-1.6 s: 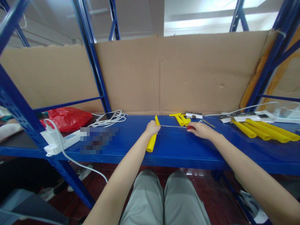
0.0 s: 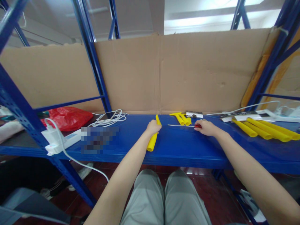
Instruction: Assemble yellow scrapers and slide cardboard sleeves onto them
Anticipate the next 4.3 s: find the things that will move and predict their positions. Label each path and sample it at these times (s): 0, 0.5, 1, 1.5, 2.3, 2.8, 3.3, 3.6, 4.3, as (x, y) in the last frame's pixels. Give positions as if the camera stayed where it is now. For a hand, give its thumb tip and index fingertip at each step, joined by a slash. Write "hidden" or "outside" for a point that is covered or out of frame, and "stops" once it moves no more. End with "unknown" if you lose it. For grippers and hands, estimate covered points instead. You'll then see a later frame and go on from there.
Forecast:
yellow plastic scraper: (154, 136) (154, 136) (154, 136) (155, 123) (153, 128) (153, 129) (154, 129) (154, 129) (157, 127)
red-handled screwdriver: (193, 126) (201, 127) stops
left hand: (159, 127)/(159, 128) (159, 127)/(160, 129) (160, 127)/(160, 129) (160, 123)/(159, 123) (160, 129)/(165, 123) (160, 128)/(164, 123) (161, 128)/(165, 123) (162, 129)/(165, 124) (164, 127)/(171, 121)
right hand: (195, 127)/(195, 128) (203, 127)/(202, 128) (204, 126)/(202, 124) (204, 125)/(203, 123) (207, 122)/(204, 122) (203, 120)/(199, 120) (200, 121)/(198, 121) stops

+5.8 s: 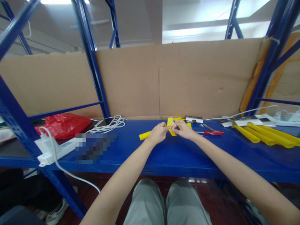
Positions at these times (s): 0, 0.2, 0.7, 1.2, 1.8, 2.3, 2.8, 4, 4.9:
yellow plastic scraper: (158, 131) (158, 131) (159, 132) (161, 132) (162, 128) (162, 136) (162, 138) (162, 136) (164, 136)
left hand: (166, 129)/(172, 128) (166, 130)/(172, 128) (166, 130)/(172, 127) (167, 133)/(174, 126) (165, 128)/(173, 121) (170, 129)/(170, 118) (170, 134)/(171, 124) (169, 131)/(169, 121) (173, 131)/(176, 121)
right hand: (172, 129)/(173, 131) (171, 130)/(173, 132) (172, 127)/(174, 125) (173, 128)/(172, 121) (203, 123)/(200, 122) (203, 126)/(202, 125) (202, 125)/(202, 127) (196, 122)/(197, 124) (175, 121)/(177, 122)

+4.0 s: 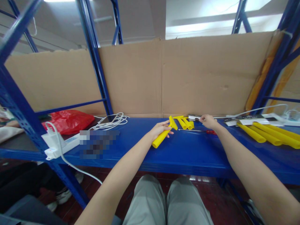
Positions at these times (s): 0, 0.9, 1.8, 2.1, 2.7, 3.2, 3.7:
left hand: (171, 128)/(171, 119) (175, 129)/(178, 119) (175, 130)/(178, 120) (174, 131)/(178, 121) (175, 132)/(178, 124) stops
right hand: (199, 120)/(199, 122) (177, 118)/(179, 120) (175, 120)/(178, 118) (175, 122)/(174, 122) (175, 124)/(175, 124) (175, 123)/(178, 127) (175, 123)/(178, 127)

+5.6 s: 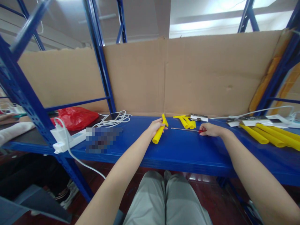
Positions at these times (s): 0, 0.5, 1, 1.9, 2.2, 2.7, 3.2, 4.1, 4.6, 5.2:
red-handled screwdriver: (197, 131) (195, 124) (194, 124) (194, 123) (191, 123) stops
right hand: (198, 134)/(200, 132) (195, 128)/(197, 125) (196, 128)/(198, 125) (195, 126)/(197, 124) (192, 125)/(192, 127) (192, 125)/(193, 125) stops

